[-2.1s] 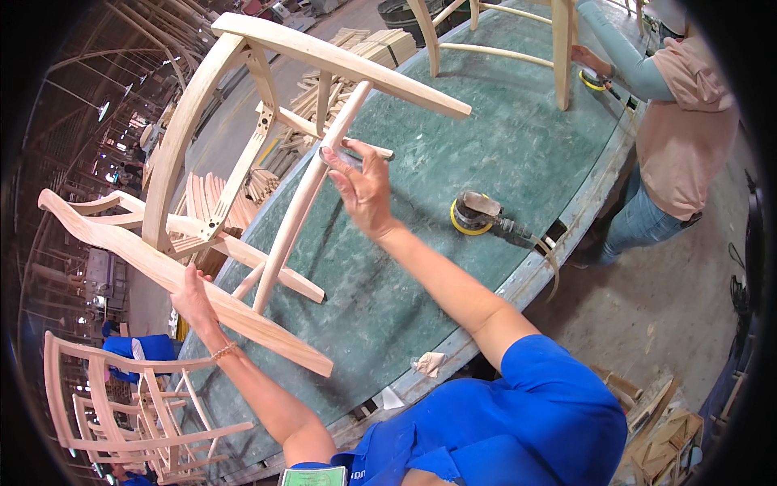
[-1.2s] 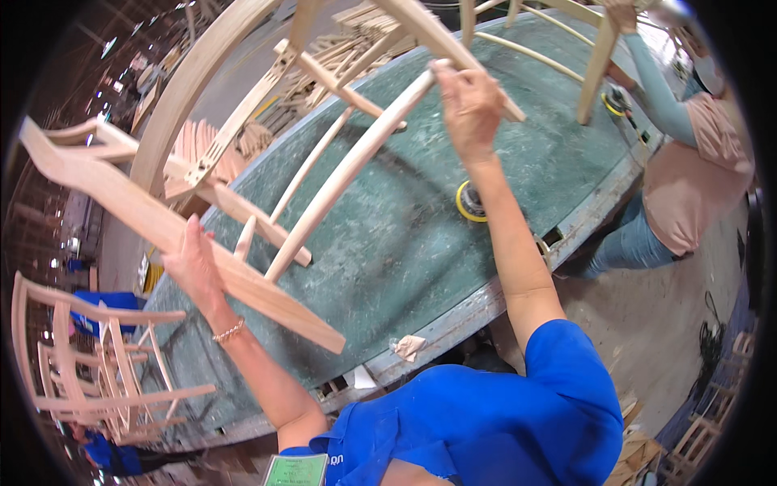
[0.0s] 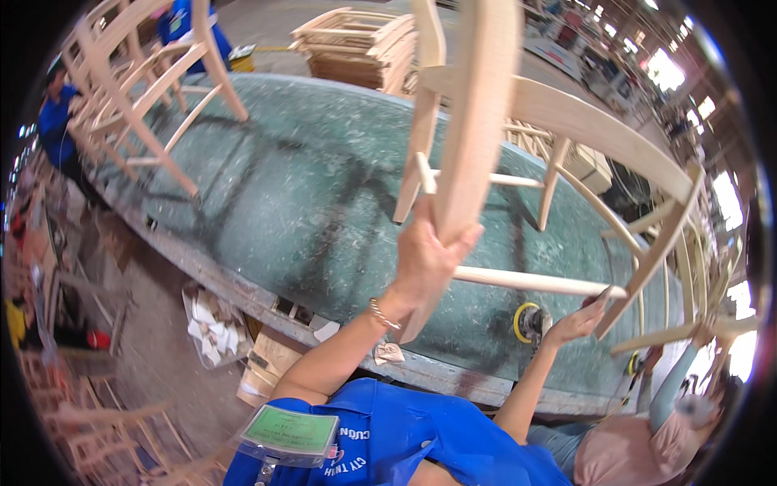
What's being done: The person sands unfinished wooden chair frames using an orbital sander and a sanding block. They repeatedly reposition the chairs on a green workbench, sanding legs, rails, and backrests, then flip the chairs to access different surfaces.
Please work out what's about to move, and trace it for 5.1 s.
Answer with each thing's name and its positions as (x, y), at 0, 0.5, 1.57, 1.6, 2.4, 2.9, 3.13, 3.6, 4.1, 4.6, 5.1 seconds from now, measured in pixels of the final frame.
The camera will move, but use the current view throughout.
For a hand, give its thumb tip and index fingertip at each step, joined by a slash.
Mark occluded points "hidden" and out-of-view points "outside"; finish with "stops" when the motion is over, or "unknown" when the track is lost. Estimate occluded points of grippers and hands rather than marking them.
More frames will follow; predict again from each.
unfinished wooden chair frame: (522, 134) (508, 119) (564, 182) (558, 175) (529, 229) (554, 237) (554, 239) (554, 244) (544, 239) (538, 228) (534, 234)
orbital sander with yellow pad: (531, 322) (531, 322) (531, 322) (531, 322) (531, 322) (531, 322) (531, 322) (531, 322) (549, 331) (526, 352) (471, 271)
small piece of sandpaper: (601, 298) (602, 294) hidden hidden hidden hidden hidden (533, 317) hidden hidden hidden
left hand: (480, 226)/(452, 200) (479, 231)/(455, 205) (432, 86)/(407, 54) (430, 49)/(400, 19) (465, 85)/(472, 85) (515, 118)/(490, 97) (517, 124)/(487, 91) (528, 127)/(495, 90) (529, 130)/(498, 86) (542, 142)/(509, 93) (546, 143)/(527, 121)
right hand: (601, 303)/(609, 287) (603, 299)/(610, 281) (496, 342)/(517, 327) (499, 339)/(520, 327) (509, 336)/(510, 347) (489, 283)/(505, 273) (506, 299)/(517, 284) (514, 304)/(533, 291) (544, 328)/(570, 320) (528, 355)/(550, 347) (472, 286)/(498, 253)

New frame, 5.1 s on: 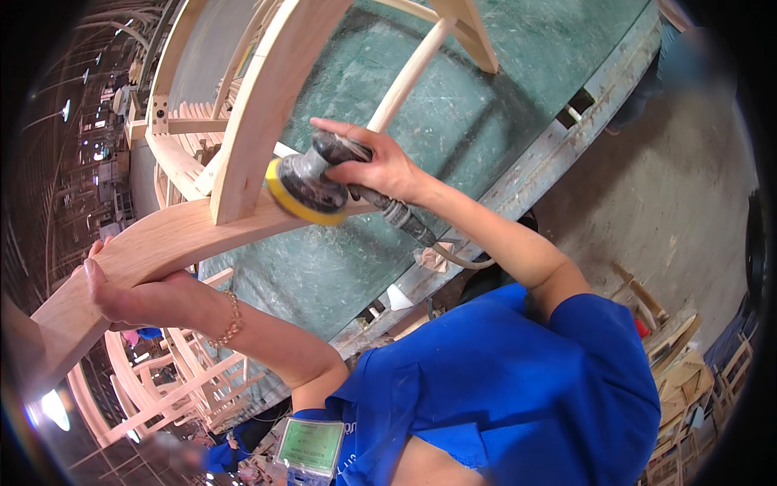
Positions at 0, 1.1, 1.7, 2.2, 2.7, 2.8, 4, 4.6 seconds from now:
unfinished wooden chair frame: (249, 115) (256, 91) (232, 26) hidden outside outside (139, 164) (139, 164)
unfinished wooden chair frame: (158, 383) (158, 383) (158, 383) (158, 383) (158, 383) (158, 383) (158, 383) (206, 411)
orbital sander with yellow pad: (316, 179) (388, 179) (454, 143) (457, 130) stops
left hand: (91, 268)/(99, 239) (82, 262)/(96, 233) (164, 228)/(157, 241) (370, 194)/(344, 185) (384, 78)/(376, 77) (408, 63)/(377, 54) (350, 330)/(345, 343) (351, 334)/(346, 346)
right hand: (334, 181)/(315, 126) (396, 176)/(388, 141) (450, 157)/(443, 112) outside outside outside (258, 339)/(251, 322) (273, 312)/(275, 303)

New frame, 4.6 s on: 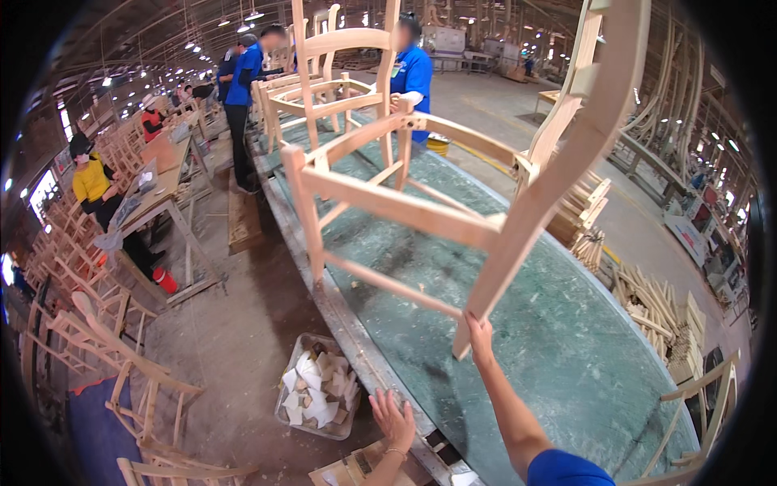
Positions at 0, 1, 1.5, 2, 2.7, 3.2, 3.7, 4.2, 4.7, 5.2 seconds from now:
unfinished wooden chair frame: (443, 188) (632, 324) (591, 283) (591, 274) (591, 282) (594, 283) (592, 279) stops
small piece of sandpaper: hidden hidden (644, 391) (620, 397) (584, 404) (519, 427) (587, 459) (613, 438) (632, 421) (646, 407)
left hand: (408, 404)/(390, 389) (511, 372)/(488, 310) (510, 240)/(479, 236) (514, 194)/(481, 194) (504, 236)/(473, 232) (523, 271)/(487, 263) (524, 267)/(484, 260) (515, 273)/(481, 262) (521, 277)/(481, 267) (499, 251)/(475, 243)
right hand: (466, 313)/(467, 309) (665, 385)/(658, 375) (655, 393)/(643, 383) (524, 391)/(561, 365) (606, 394)/(604, 363) (535, 425)/(524, 385) (584, 458)/(595, 424) (590, 418)/(614, 393) (578, 413)/(599, 388) (659, 402)/(654, 391)

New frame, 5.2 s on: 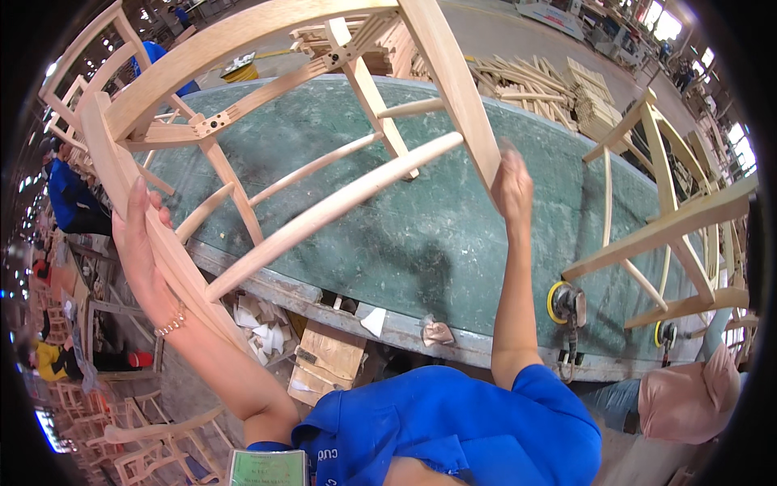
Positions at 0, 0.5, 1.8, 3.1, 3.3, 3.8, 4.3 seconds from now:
unfinished wooden chair frame: (279, 97) (317, 117) (339, 143) (335, 143) (339, 142) (338, 135) (337, 133)
orbital sander with yellow pad: (567, 304) (567, 304) (432, 178) (445, 150) (443, 131) (405, 128) (449, 141)
small piece of sandpaper: (503, 164) (507, 235) (456, 178) (470, 149) (464, 128) (424, 122) (472, 140)
left hand: (140, 178)/(141, 181) (131, 136)/(135, 148) (111, 188)/(122, 197) (113, 217)/(122, 216) (116, 212)/(127, 213) (114, 210)/(126, 214) (119, 189)/(131, 195)
right hand: (513, 151)/(505, 143) (521, 223)/(497, 215) (433, 191)/(442, 166) (445, 165)/(450, 139) (440, 155)/(446, 124) (427, 152)/(404, 138) (460, 162)/(454, 136)

